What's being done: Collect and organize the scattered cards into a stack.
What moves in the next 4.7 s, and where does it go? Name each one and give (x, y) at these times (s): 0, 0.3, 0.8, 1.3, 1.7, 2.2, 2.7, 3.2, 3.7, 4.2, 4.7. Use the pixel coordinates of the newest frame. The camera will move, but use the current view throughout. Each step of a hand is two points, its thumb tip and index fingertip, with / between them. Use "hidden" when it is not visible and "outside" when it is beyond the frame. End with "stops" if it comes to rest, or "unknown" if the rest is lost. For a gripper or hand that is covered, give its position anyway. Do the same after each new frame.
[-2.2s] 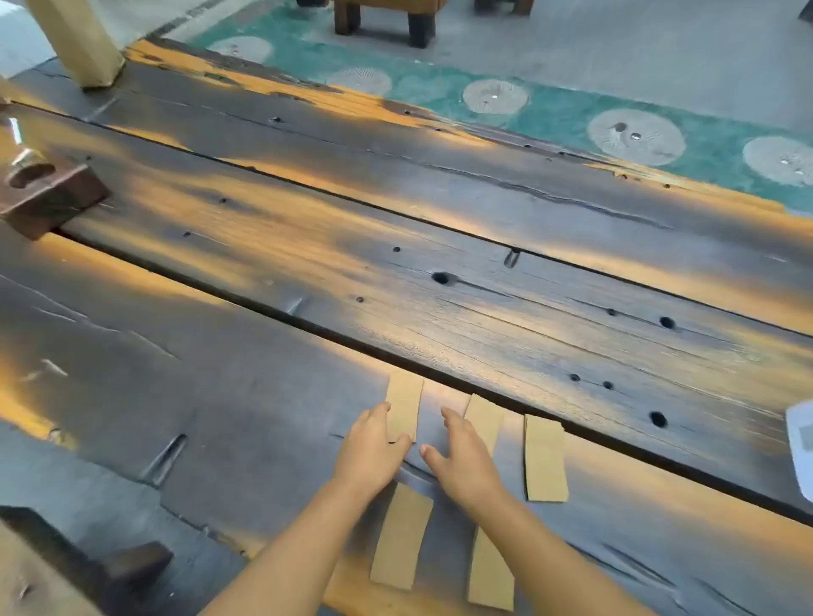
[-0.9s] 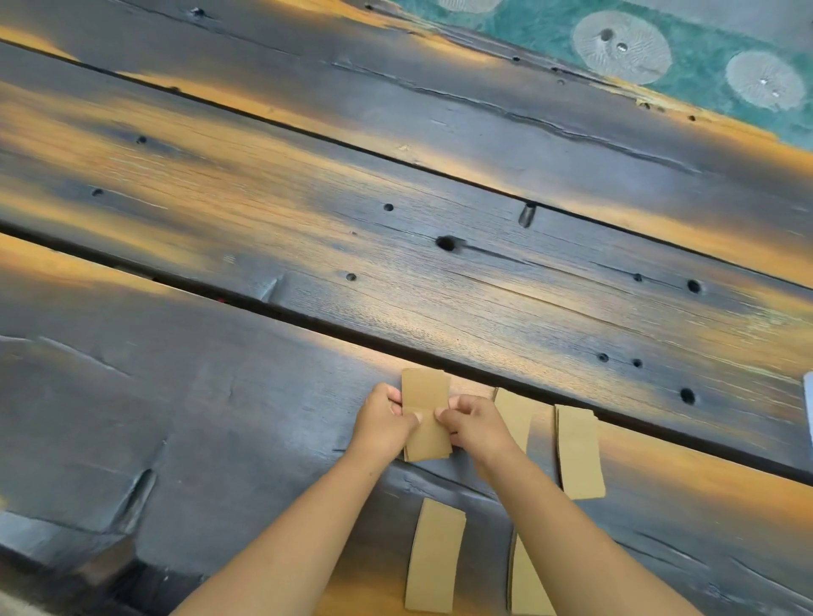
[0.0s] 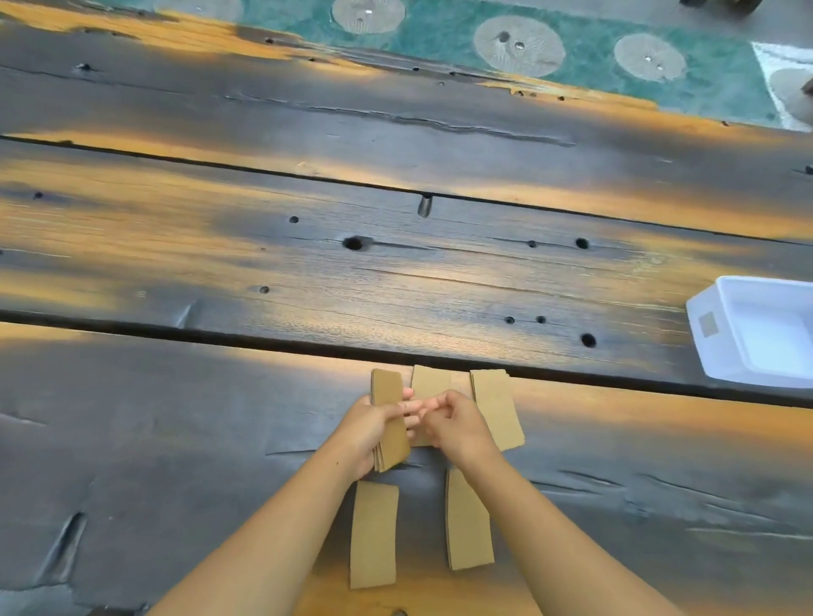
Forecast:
stack of brown cardboard cards: (389, 420) (389, 402) (388, 399) (392, 397) (407, 413) (442, 413) (457, 405) (458, 405) (444, 405) (394, 462) (327, 507)
thin pile of brown cardboard cards: (431, 394) (429, 406) (425, 405) (430, 409) (430, 410) (453, 415) hidden hidden hidden hidden hidden
thin pile of brown cardboard cards: (498, 409) (498, 409) (498, 409) (498, 409) (498, 409) (498, 409) (495, 409) (492, 411) (502, 408) (415, 460) hidden
left hand: (406, 409)/(414, 397) (402, 392)/(405, 383) (403, 387)/(403, 382) (414, 364)/(416, 382) (447, 391)/(442, 388) (464, 411)/(467, 394) (470, 396)/(467, 387) (473, 400)/(469, 391) (468, 391)/(462, 389) (424, 432)/(421, 431) (349, 509)/(347, 482)
right hand: (425, 414)/(425, 412) (441, 410)/(451, 400) (437, 405)/(438, 409) (442, 404)/(438, 405) (439, 403)/(433, 399) (461, 406)/(478, 407) (510, 402)/(519, 390) (505, 410)/(500, 409) (514, 406)/(508, 404) (422, 457)/(419, 456) (376, 496)/(391, 496)

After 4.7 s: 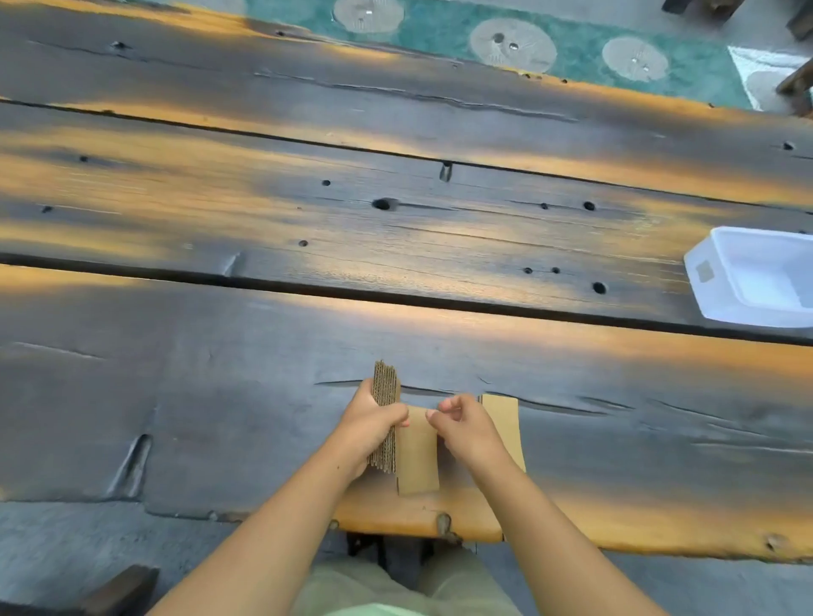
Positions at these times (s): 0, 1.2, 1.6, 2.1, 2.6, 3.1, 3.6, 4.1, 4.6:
stack of brown cardboard cards: (385, 417) (391, 431) (416, 416) (452, 407) (470, 431) (476, 450) (470, 441) (482, 419) (515, 378)
thin pile of brown cardboard cards: (417, 450) (451, 422) (465, 401) (469, 407) hidden hidden hidden hidden hidden
thin pile of brown cardboard cards: (506, 429) (506, 429) (506, 429) (506, 429) (497, 437) (488, 439) (487, 440) (520, 410) (522, 369)
left hand: (406, 416)/(400, 398) (408, 417)/(408, 414) (446, 387)/(447, 387) (488, 388)/(477, 380) (501, 413)/(479, 405) (500, 425)/(482, 426) (491, 416)/(483, 425) (508, 396)/(493, 400) (543, 354)/(534, 350)
right hand: (425, 412)/(438, 413) (466, 421)/(466, 429) (477, 402)/(476, 404) (478, 403)/(477, 411) (522, 416)/(534, 423) (529, 438)/(536, 436) (518, 442)/(527, 442) (555, 411)/(558, 410) (551, 371)/(544, 371)

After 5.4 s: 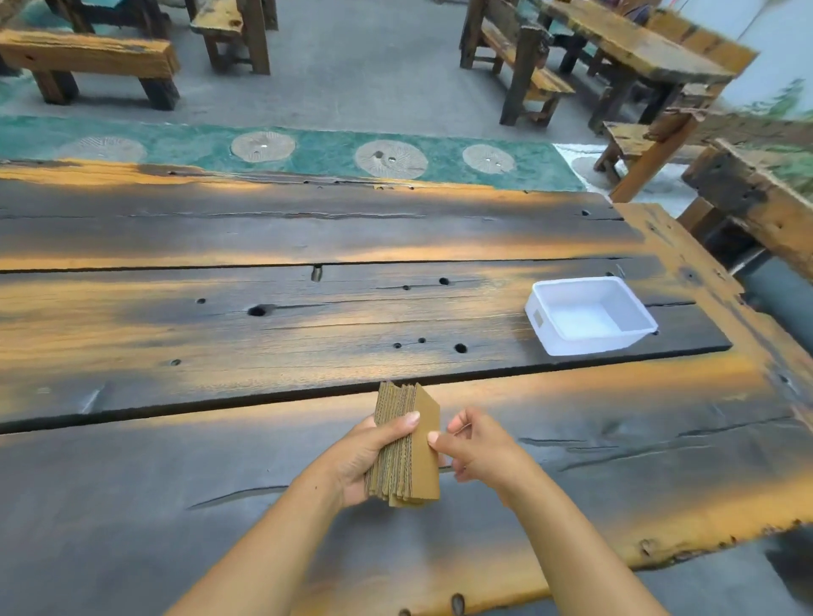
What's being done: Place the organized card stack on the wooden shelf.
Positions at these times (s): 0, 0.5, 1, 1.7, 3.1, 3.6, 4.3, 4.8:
stack of brown cardboard cards: (401, 443) (616, 530) outside outside hidden hidden hidden hidden
left hand: (422, 426)/(425, 424) (679, 541)/(675, 551) outside outside unknown
right hand: (428, 438)/(449, 433) (644, 552)/(639, 450) outside outside unknown

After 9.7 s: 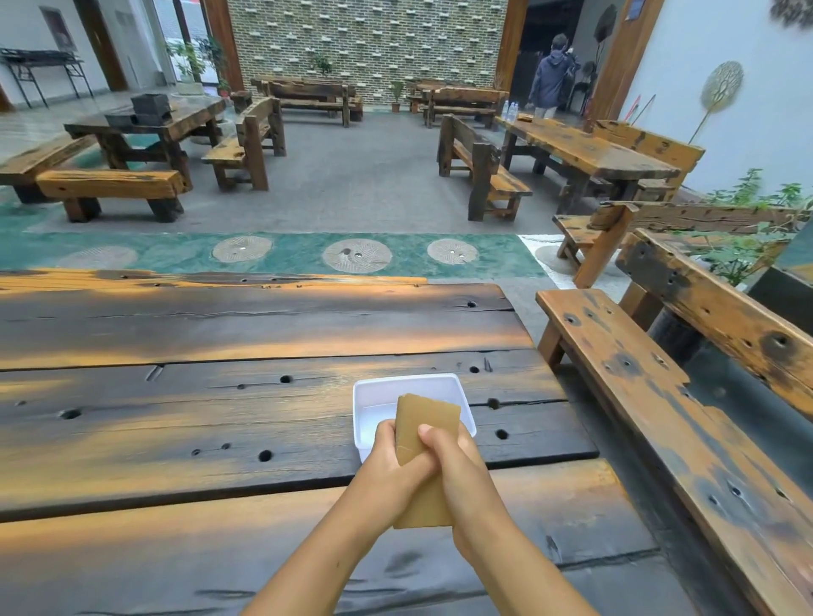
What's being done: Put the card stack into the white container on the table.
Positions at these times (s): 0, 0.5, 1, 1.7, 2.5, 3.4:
stack of brown cardboard cards: (426, 458) (414, 453) (381, 462) (405, 433) (407, 401) (408, 403)
left hand: (447, 446)/(429, 430) (431, 446)/(419, 423) (398, 466)/(410, 399) (396, 435)/(388, 426) (393, 403)/(390, 404) (393, 402)/(385, 403)
right hand: (423, 433)/(411, 421) (405, 440)/(400, 420) (399, 452)/(403, 405) (421, 430)/(420, 418) (417, 399)/(419, 399) (416, 399)/(427, 401)

